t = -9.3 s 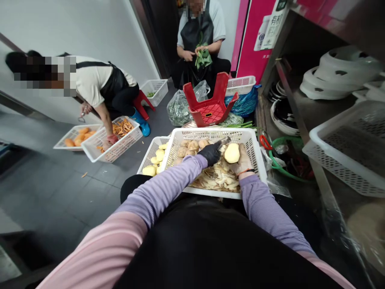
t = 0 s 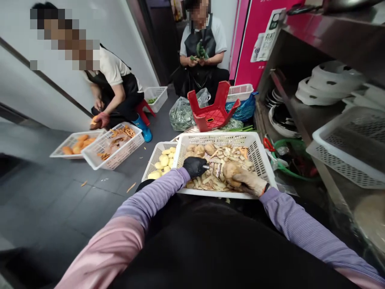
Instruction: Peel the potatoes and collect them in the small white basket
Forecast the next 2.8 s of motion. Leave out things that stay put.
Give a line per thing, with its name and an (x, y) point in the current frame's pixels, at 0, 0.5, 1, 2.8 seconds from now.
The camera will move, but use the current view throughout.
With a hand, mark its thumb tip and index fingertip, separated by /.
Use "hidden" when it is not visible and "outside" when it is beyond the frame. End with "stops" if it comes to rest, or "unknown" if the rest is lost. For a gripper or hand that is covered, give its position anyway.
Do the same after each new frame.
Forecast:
metal vegetable peeler: (214, 169) (213, 153) (218, 154) (221, 154)
large oblong potato: (232, 171) (231, 171) hidden (240, 157)
left hand: (208, 167)/(205, 167) (210, 152)/(211, 150) (215, 150)/(218, 149) (221, 159)/(219, 157)

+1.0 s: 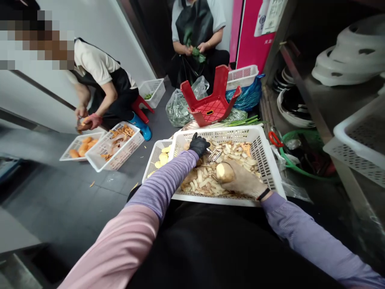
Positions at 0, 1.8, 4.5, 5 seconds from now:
metal vegetable peeler: (213, 153) (215, 155) hidden (233, 153)
large oblong potato: hidden (236, 160) hidden (243, 158)
left hand: (209, 149)/(213, 148) (214, 162)/(214, 159) unknown

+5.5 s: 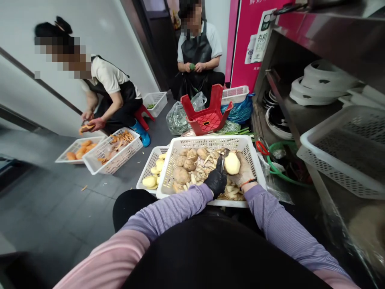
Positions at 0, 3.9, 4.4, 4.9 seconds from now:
metal vegetable peeler: (223, 156) (237, 173) (228, 147) (228, 144)
large oblong potato: (232, 163) hidden (237, 158) (238, 158)
left hand: (225, 169)/(219, 156) (233, 182)/(230, 167) (223, 158)/(226, 147) (225, 156)/(224, 146)

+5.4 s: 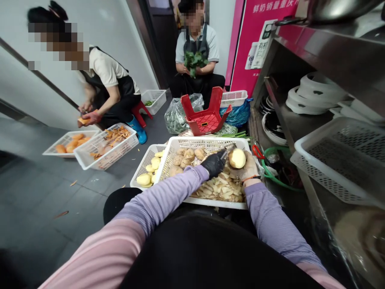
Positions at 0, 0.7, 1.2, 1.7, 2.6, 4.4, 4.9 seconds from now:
metal vegetable peeler: (229, 149) (231, 175) (227, 157) (234, 182) (244, 178) hidden (188, 186)
large oblong potato: (237, 158) (237, 160) (237, 162) (242, 160) (252, 155) hidden hidden
large plump potato: (175, 171) (175, 171) (175, 171) (175, 171) (175, 171) (137, 172) (162, 162)
left hand: (224, 164)/(224, 153) (229, 186)/(228, 171) (224, 174)/(225, 161) (227, 181)/(229, 166) (236, 185)/(236, 170) unknown

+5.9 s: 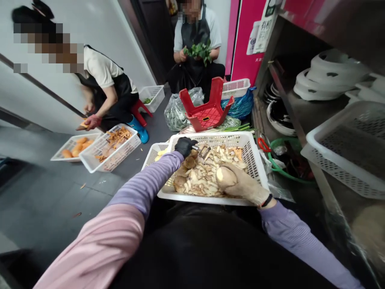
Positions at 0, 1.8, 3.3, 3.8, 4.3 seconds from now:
metal vegetable peeler: (202, 151) (212, 154) (233, 143) (233, 144) (246, 159)
large plump potato: (226, 178) (231, 173) (242, 159) (249, 155) hidden
left hand: (201, 145)/(203, 143) (205, 144)/(208, 140) (230, 158)/(230, 146) (232, 166)/(232, 153) (239, 177)/(238, 162)
right hand: (223, 185)/(221, 165) (234, 173)/(227, 159) (249, 145)/(238, 146) (259, 142)/(247, 145) unknown

